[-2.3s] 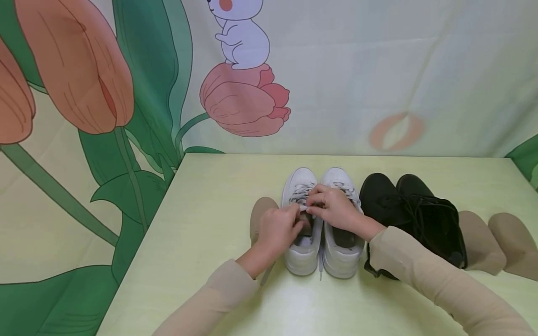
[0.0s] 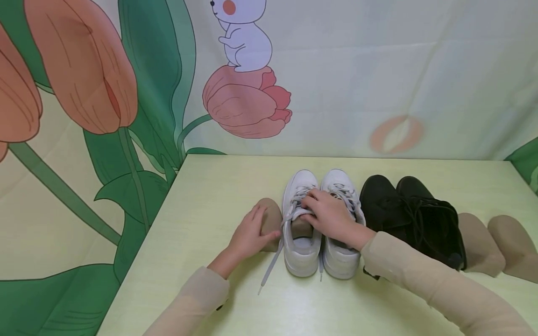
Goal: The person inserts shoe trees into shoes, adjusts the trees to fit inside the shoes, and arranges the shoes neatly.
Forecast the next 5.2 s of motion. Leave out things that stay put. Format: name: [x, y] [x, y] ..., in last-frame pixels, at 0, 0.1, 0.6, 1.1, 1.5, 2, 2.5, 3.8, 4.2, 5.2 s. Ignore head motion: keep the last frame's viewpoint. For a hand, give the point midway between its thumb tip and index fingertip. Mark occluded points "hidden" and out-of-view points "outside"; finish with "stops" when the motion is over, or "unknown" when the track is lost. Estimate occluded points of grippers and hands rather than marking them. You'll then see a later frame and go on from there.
right hand: [292, 208] [292, 208] [295, 209] [308, 204] [317, 206] [325, 206] [326, 205] [329, 209] [329, 208] [328, 204]

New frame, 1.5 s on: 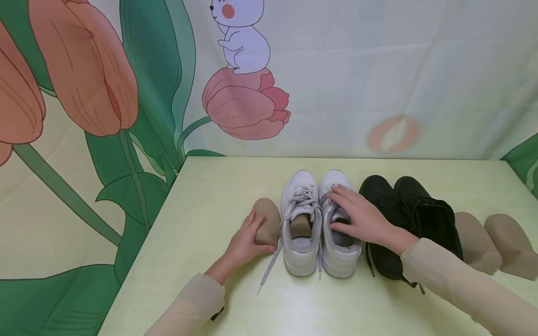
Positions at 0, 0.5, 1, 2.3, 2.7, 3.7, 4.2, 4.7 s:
tan shoe tree: [267, 221] [271, 221] [270, 220] [270, 220] [269, 218] [266, 214] [270, 206] [289, 204]
left hand: [264, 224] [265, 225] [267, 224] [267, 224] [266, 223] [259, 216] [261, 211] [272, 213]
right hand: [315, 206] [323, 205] [325, 204] [327, 209] [327, 207] [327, 203] stops

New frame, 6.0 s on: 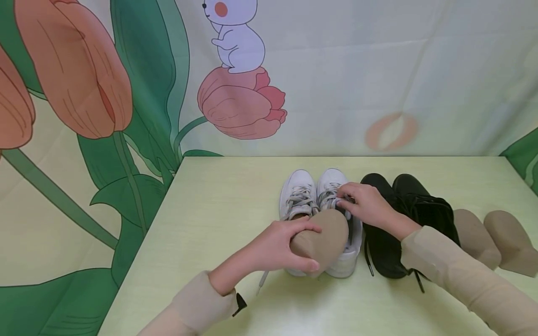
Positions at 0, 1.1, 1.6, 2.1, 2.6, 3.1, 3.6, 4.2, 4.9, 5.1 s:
tan shoe tree: [323, 239] [339, 237] [341, 237] [340, 237] [340, 234] [338, 236] [340, 234] stops
left hand: [309, 238] [326, 233] [330, 233] [330, 231] [328, 229] [326, 232] [330, 230] [333, 228] [336, 233] [336, 234]
right hand: [323, 197] [330, 202] [334, 203] [337, 205] [333, 207] [333, 207] [334, 207] [332, 202] [330, 198] [328, 198]

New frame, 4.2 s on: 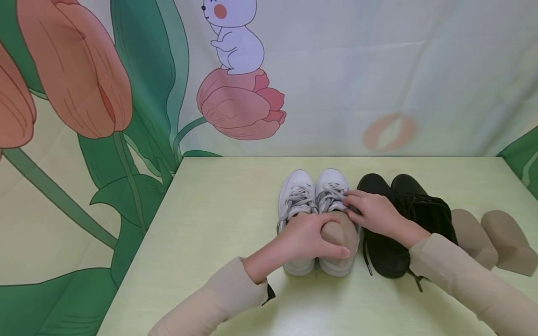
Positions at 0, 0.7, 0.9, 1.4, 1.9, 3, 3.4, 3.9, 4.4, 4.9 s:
left hand: [331, 230] [334, 236] [334, 236] [334, 237] [336, 232] [336, 230] [338, 227] [338, 223] [332, 211] [334, 210]

